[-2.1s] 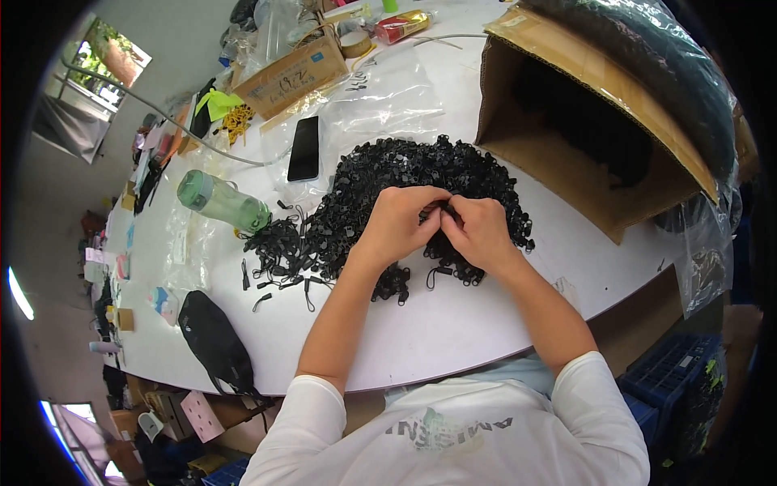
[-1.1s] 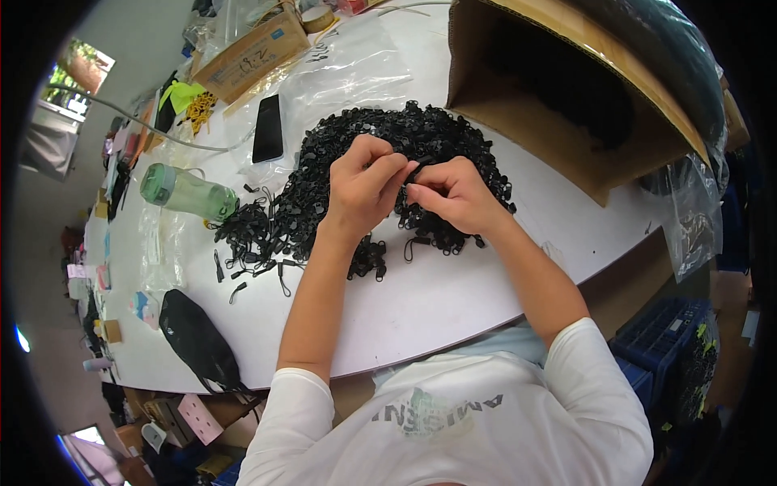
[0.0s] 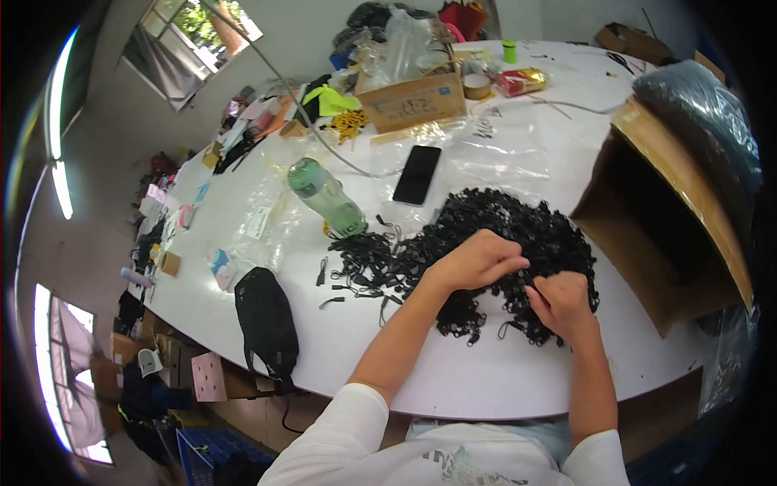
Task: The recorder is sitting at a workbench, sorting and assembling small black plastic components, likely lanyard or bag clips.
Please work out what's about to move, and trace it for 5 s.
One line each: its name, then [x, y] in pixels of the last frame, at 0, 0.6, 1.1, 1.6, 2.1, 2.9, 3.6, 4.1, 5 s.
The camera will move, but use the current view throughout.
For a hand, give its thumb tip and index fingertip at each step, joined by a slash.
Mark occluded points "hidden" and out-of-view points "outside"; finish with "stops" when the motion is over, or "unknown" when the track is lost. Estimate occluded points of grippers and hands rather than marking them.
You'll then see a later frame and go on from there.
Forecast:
black zipper pull with cord loop: [528, 282] [515, 304] hidden hidden hidden hidden [511, 276] [512, 303] [544, 261]
left hand: [524, 265]/[500, 265] [501, 252]/[498, 247] [531, 291]/[534, 281] [528, 281]/[519, 283] [488, 290]/[483, 278] [494, 256]/[487, 254] [508, 274]/[506, 269] [510, 294]/[512, 287] [541, 248]/[529, 277]
right hand: [528, 291]/[537, 289] [513, 317]/[525, 306] [574, 271]/[553, 253] [534, 258]/[524, 253] [546, 259]/[548, 272] [511, 279]/[515, 275] [521, 280]/[516, 271] [518, 309]/[511, 303] [538, 269]/[545, 262]

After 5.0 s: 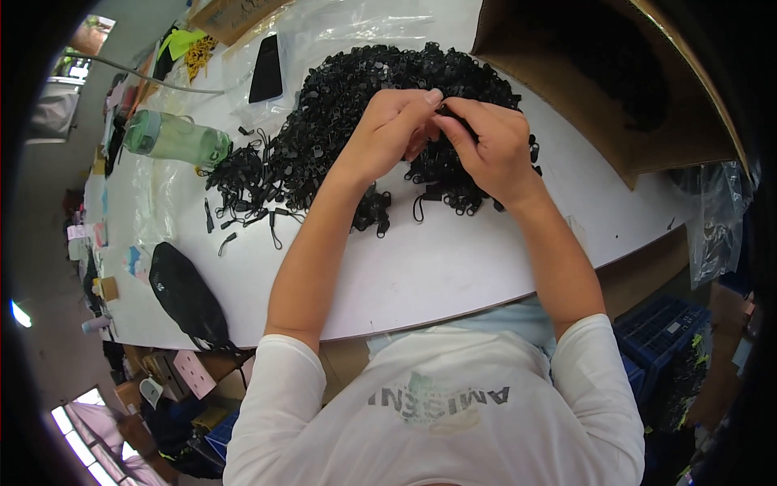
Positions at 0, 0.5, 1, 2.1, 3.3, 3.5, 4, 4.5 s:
black zipper pull with cord loop: [442, 107] [437, 114] [442, 113] [446, 115] [440, 126] [424, 129] hidden hidden
left hand: [432, 89]/[429, 133] [428, 85]/[434, 97] [437, 99]/[446, 103] [429, 116]/[440, 101] [433, 113]/[421, 125] [403, 105]/[377, 118] [367, 89]/[368, 107] [394, 160]/[386, 144]
right hand: [437, 119]/[444, 108] [428, 132]/[440, 129] [437, 124]/[442, 117] [437, 126]/[449, 124] [437, 136]/[444, 134] [428, 139]/[438, 142] [611, 71]/[602, 74] [413, 114]/[421, 100]

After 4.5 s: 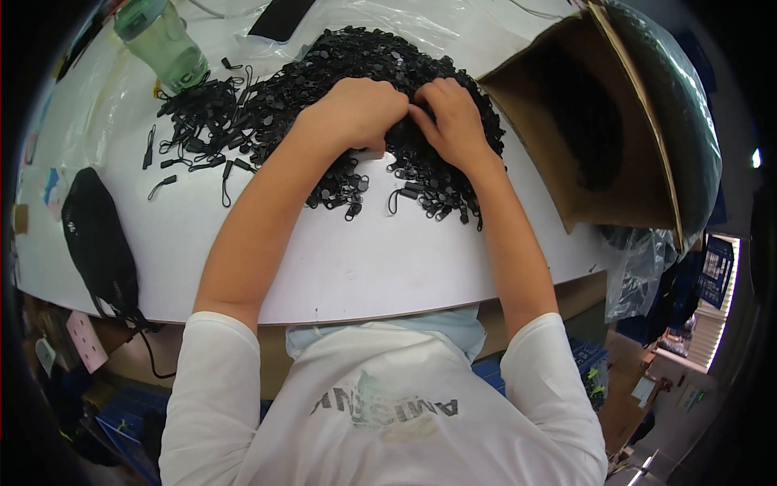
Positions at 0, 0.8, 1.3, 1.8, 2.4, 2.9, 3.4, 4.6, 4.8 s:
black zipper pull with cord loop: hidden hidden hidden hidden hidden hidden [443, 121] [419, 100] [411, 116]
left hand: [373, 147]/[372, 129] [373, 117]/[372, 102] [389, 101]/[380, 94] [416, 74]/[412, 75] [418, 62]/[406, 63] [419, 85]/[408, 79] [421, 99]/[413, 96] [409, 98]/[413, 98] [400, 115]/[411, 108]
right hand: [407, 111]/[420, 100] [471, 71]/[467, 87] [446, 74]/[450, 99] [420, 352]/[403, 356] [482, 182]/[482, 174] [421, 104]/[423, 101] [430, 114]/[428, 109] [416, 109]/[422, 111] [411, 123]/[417, 125]

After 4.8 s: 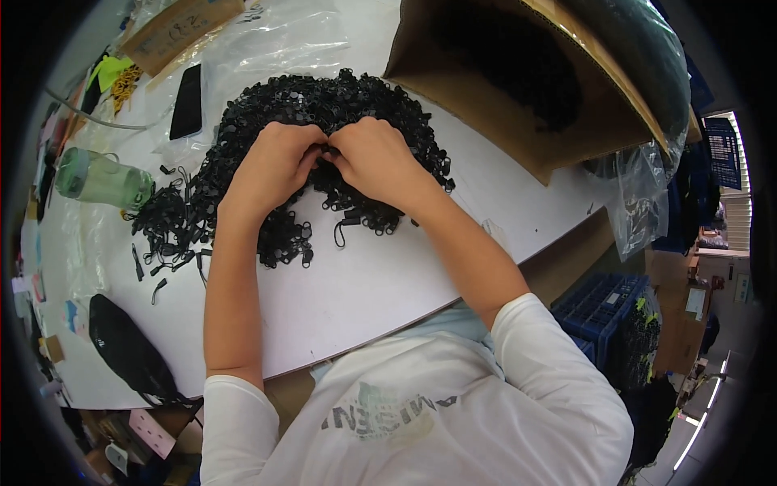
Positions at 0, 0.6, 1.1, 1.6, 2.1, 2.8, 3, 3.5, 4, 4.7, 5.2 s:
black zipper pull with cord loop: [327, 148] [322, 131] [332, 130] [331, 127] [320, 127] [395, 78] hidden hidden hidden hidden hidden
black zipper pull with cord loop: [342, 227] [342, 227] [342, 227] [342, 227] [342, 227] [342, 227] [342, 227] [342, 227] [342, 227] [351, 141] [364, 140]
black zipper pull with cord loop: hidden hidden hidden hidden hidden hidden hidden hidden hidden [366, 169] [309, 218]
left hand: [313, 153]/[321, 142] [308, 112]/[304, 118] [324, 120]/[314, 115] [315, 119]/[313, 117] [306, 122]/[303, 122] [307, 145]/[282, 153] [328, 196]/[314, 174] [315, 193]/[313, 185] [292, 164]/[288, 160] [258, 135]/[254, 133] [274, 145]/[270, 146]
right hand: [330, 154]/[339, 151] [319, 136]/[340, 142] [322, 134]/[340, 139] [317, 138]/[332, 136] [313, 144]/[322, 160] [429, 65]/[421, 74] [405, 155]/[419, 137] [375, 210]/[375, 207] [331, 218]/[347, 201] [347, 131]/[352, 147] [365, 120]/[352, 147]

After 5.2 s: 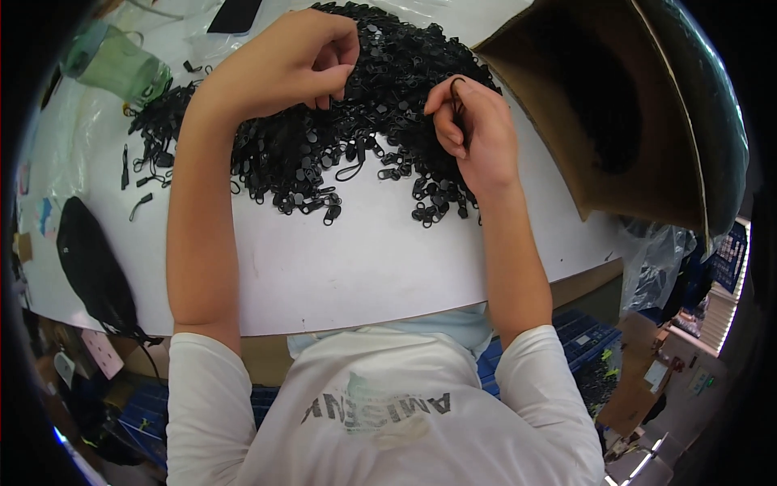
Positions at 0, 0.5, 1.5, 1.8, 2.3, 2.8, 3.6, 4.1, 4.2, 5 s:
black zipper pull with cord loop: [458, 107] hidden hidden [433, 107] [444, 122] [460, 108] [433, 117] [431, 99] [430, 98] [424, 91]
left hand: [345, 70]/[339, 69] [381, 87]/[367, 93] [410, 100]/[395, 97] [428, 89]/[407, 97] [424, 78]/[400, 98] [451, 93]/[458, 97] [407, 109]/[409, 104] [423, 95]/[428, 85] [419, 90]/[423, 81] [410, 82]/[414, 79]
right hand: [461, 85]/[436, 107] [413, 104]/[420, 124] [408, 124]/[417, 129] [417, 111]/[426, 110] [424, 114]/[437, 115] [437, 107]/[443, 109] [426, 112]/[432, 118] [426, 106]/[431, 109] [425, 107]/[432, 111] [408, 108]/[408, 118]

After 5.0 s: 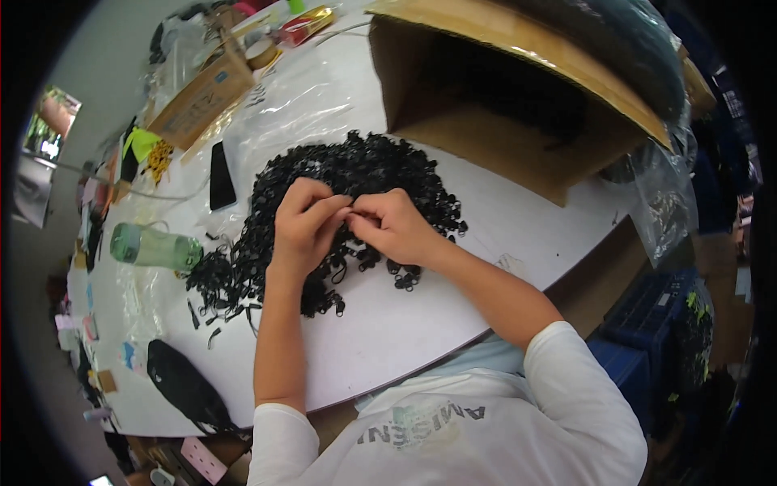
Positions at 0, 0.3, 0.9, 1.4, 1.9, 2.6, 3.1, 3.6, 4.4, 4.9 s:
black zipper pull with cord loop: [350, 207] [351, 225] hidden hidden hidden hidden hidden hidden hidden hidden
black zipper pull with cord loop: [339, 271] [339, 271] [339, 271] [339, 271] [339, 271] [350, 265] [393, 225] [380, 219] [363, 212] [363, 232]
left hand: [342, 203]/[339, 203] [337, 210]/[328, 216] [94, 351]/[118, 297] [303, 230]/[278, 202] [338, 223]/[323, 205] [308, 223]/[291, 209] [347, 252]/[348, 235] [350, 250]/[349, 242] [339, 241]/[335, 234] [333, 229]/[326, 228]
right hand: [350, 221]/[357, 226] [354, 229]/[367, 230] [358, 260]/[373, 258] [344, 182]/[331, 171] [343, 178]/[315, 169] [365, 285]/[363, 274] [395, 202]/[405, 208] [370, 196]/[378, 203] [367, 211]/[370, 208] [357, 233]/[360, 229]

